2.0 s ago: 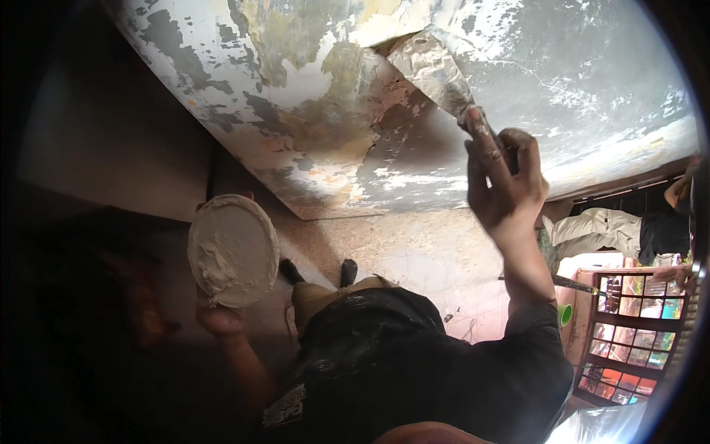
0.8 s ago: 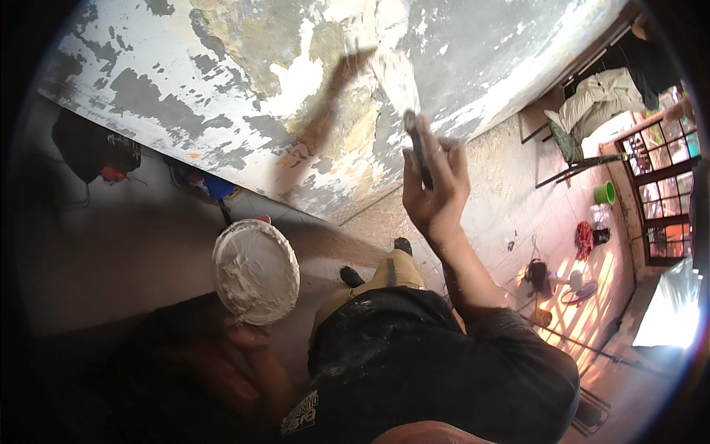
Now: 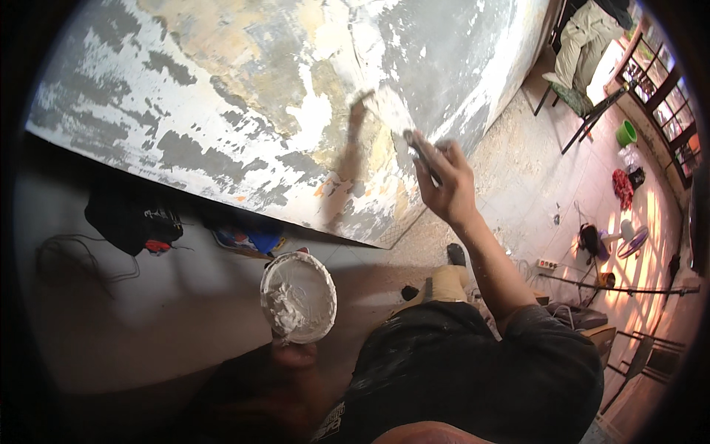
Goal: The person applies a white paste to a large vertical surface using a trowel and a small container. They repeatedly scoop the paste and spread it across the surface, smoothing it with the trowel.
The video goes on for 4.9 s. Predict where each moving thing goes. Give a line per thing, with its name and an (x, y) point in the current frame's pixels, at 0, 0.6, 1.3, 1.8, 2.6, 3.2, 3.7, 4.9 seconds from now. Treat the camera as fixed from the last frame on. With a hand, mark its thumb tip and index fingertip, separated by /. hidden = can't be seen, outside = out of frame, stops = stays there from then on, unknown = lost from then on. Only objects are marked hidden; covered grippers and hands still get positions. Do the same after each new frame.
metal putty knife with dark handle: (404, 131) (407, 137) (383, 98) (405, 153) (401, 140) (399, 160) (387, 172) (396, 146)
right hand: (418, 161)/(414, 133) (414, 164)/(418, 136) (393, 134)/(402, 97) (409, 177)/(413, 153) (396, 168)/(409, 146) (388, 183)/(402, 164) (376, 198)/(396, 179) (411, 155)/(403, 163)

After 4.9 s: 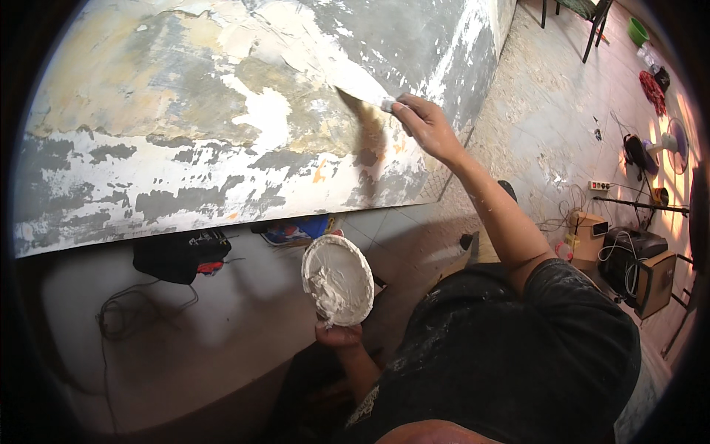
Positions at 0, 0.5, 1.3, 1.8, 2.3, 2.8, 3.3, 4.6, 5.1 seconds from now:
metal putty knife with dark handle: (380, 102) (389, 99) (366, 121) (404, 110) (370, 146) (381, 103) (416, 116) (409, 78) (403, 62)
round shallow container of white paste: (338, 280) (337, 282) (339, 281) (341, 274) (336, 285) (348, 276) (344, 291) (398, 267) (405, 263)
left hand: (320, 323)/(319, 292) (320, 326)/(319, 296) (321, 322)/(323, 294) (340, 312)/(329, 291) (331, 322)/(318, 307) (343, 322)/(332, 297) (328, 335)/(330, 308) (403, 321)/(388, 295) (411, 318)/(394, 294)
right hand: (399, 107)/(396, 117) (403, 108)/(398, 118) (364, 137)/(370, 148) (399, 138)/(410, 118) (372, 187)/(378, 148) (395, 128)/(393, 110) (438, 130)/(430, 113) (451, 77)/(417, 79) (448, 59)/(414, 64)

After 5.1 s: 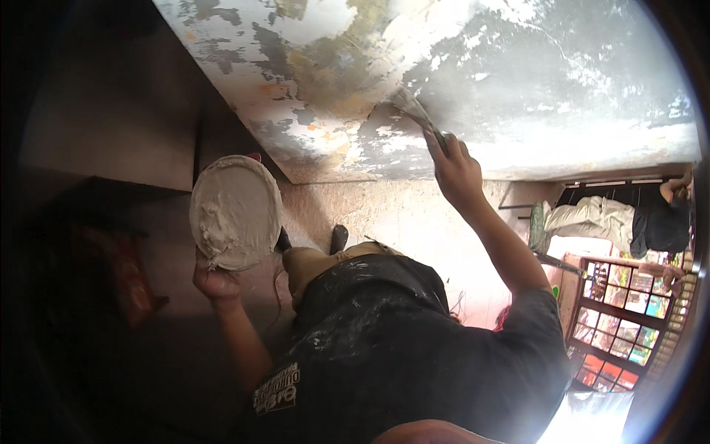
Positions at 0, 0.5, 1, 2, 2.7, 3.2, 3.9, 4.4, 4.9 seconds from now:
metal putty knife with dark handle: (422, 118) (418, 144) (451, 158) hidden hidden (515, 6) (460, 95) (511, 69) (528, 2)
round shallow container of white paste: (236, 213) (231, 191) (280, 182) (313, 195) (304, 197) (292, 193) (314, 192) (351, 173) (338, 183)
red rectangular plastic scraper: (254, 157) (293, 149) (338, 143) hidden hidden hidden hidden hidden hidden
left hand: (200, 258)/(205, 225) (188, 243)/(196, 208) (215, 220)/(239, 182) (264, 220)/(289, 164) (261, 219)/(281, 167) (250, 215)/(269, 172) (265, 210)/(288, 174) (303, 200)/(315, 153) (305, 217)/(307, 173)
right hand: (441, 157)/(425, 129) (423, 174)/(421, 147) (433, 184)/(455, 170) unknown

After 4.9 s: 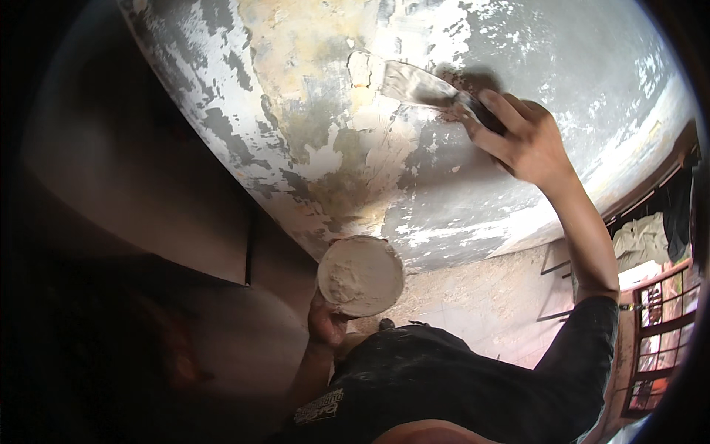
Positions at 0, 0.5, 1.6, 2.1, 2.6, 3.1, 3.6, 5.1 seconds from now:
metal putty knife with dark handle: (449, 98) (417, 103) (423, 135) (446, 118) (400, 135) (457, 125) (469, 251) (500, 282)
round shallow container of white paste: (361, 276) (367, 271) (359, 277) (350, 294) (349, 291) (349, 296) (370, 263) (401, 245)
left hand: (335, 303)/(336, 270) (340, 295)/(342, 264) (332, 302)/(333, 269) (328, 324)/(324, 288) (323, 320)/(323, 287) (324, 327)/(321, 292) (328, 299)/(335, 263) (362, 280)/(368, 234)
right hand: (486, 129)/(464, 119) (456, 151)/(438, 134) (467, 169)/(438, 146) (485, 157)/(457, 134) (435, 158)/(422, 141) (484, 141)/(482, 137) (478, 279)/(484, 262) (512, 293)/(508, 288)

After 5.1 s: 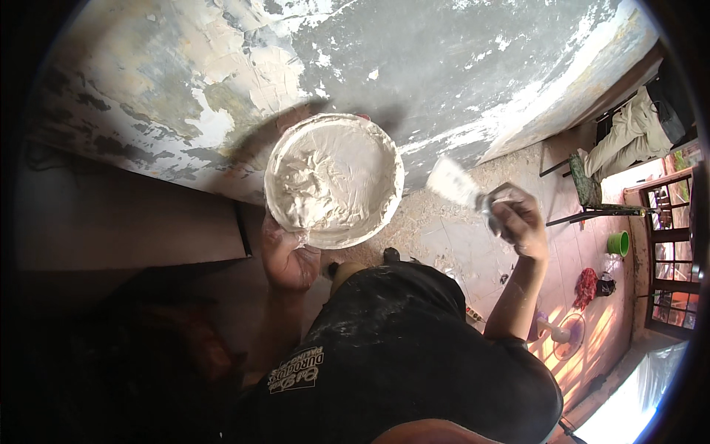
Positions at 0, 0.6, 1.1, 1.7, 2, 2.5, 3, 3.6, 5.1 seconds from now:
metal putty knife with dark handle: (475, 198) (463, 164) (447, 155) (440, 164) (442, 184) (420, 212) (426, 219) (427, 213) (411, 190)
round shallow container of white paste: (334, 181) (349, 176) (341, 195) (336, 198) (350, 207) (341, 215) (333, 217) (335, 216) (320, 228)
red rectangular plastic scraper: hidden (300, 121) (292, 130) (276, 160) (294, 186) (295, 215) (290, 227) (285, 220) (264, 226)
left hand: (298, 233)/(293, 180) (307, 227)/(307, 173) (304, 251)/(298, 186) (313, 254)/(299, 200) (326, 247)/(316, 203) (333, 245)/(317, 215) (333, 246)/(309, 220) (329, 253)/(308, 219) (312, 268)/(289, 227)
right hand: (492, 209)/(487, 203) (485, 186)/(477, 156) (477, 176)/(463, 145) (467, 180)/(453, 155) (467, 203)/(461, 179) (435, 220)/(429, 205) (439, 224)/(433, 210) (444, 213)/(433, 202) (430, 185)/(414, 176)

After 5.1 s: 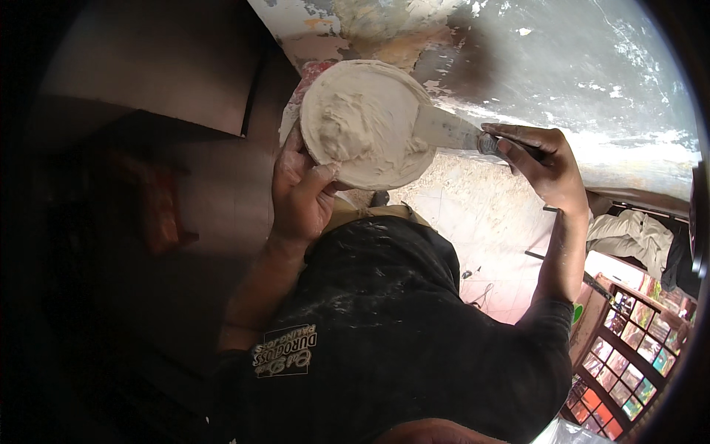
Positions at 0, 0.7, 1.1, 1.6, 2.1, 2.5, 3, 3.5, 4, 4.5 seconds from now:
metal putty knife with dark handle: (479, 141) (488, 139) (485, 114) (466, 145) (441, 169) (405, 205) (360, 205) (427, 156) hidden hidden
round shallow container of white paste: (367, 124) (381, 130) (393, 136) (399, 137) (399, 127) (393, 155) (354, 155) (371, 126) (404, 138) (400, 151)
red rectangular plastic scraper: (302, 91) (318, 89) (346, 82) (375, 75) (394, 63) (430, 84) (469, 112) (515, 223) (449, 162) (464, 142)
left hand: (336, 165)/(328, 108) (346, 171)/(335, 113) (335, 170)/(346, 110) (347, 157)/(360, 105) (341, 129)/(375, 89) (323, 112)/(362, 97) (294, 112)/(326, 106) (315, 155)/(338, 93) (352, 184)/(373, 110) (368, 190)/(385, 121)
right hand: (502, 148)/(490, 130) (514, 165)/(516, 132) (503, 137)/(491, 125) (489, 170)/(492, 150) (467, 194)/(472, 186) (446, 149)/(446, 127) (514, 138)/(495, 117) (539, 245)/(573, 213) (472, 172)/(490, 153) (488, 156)/(499, 138)

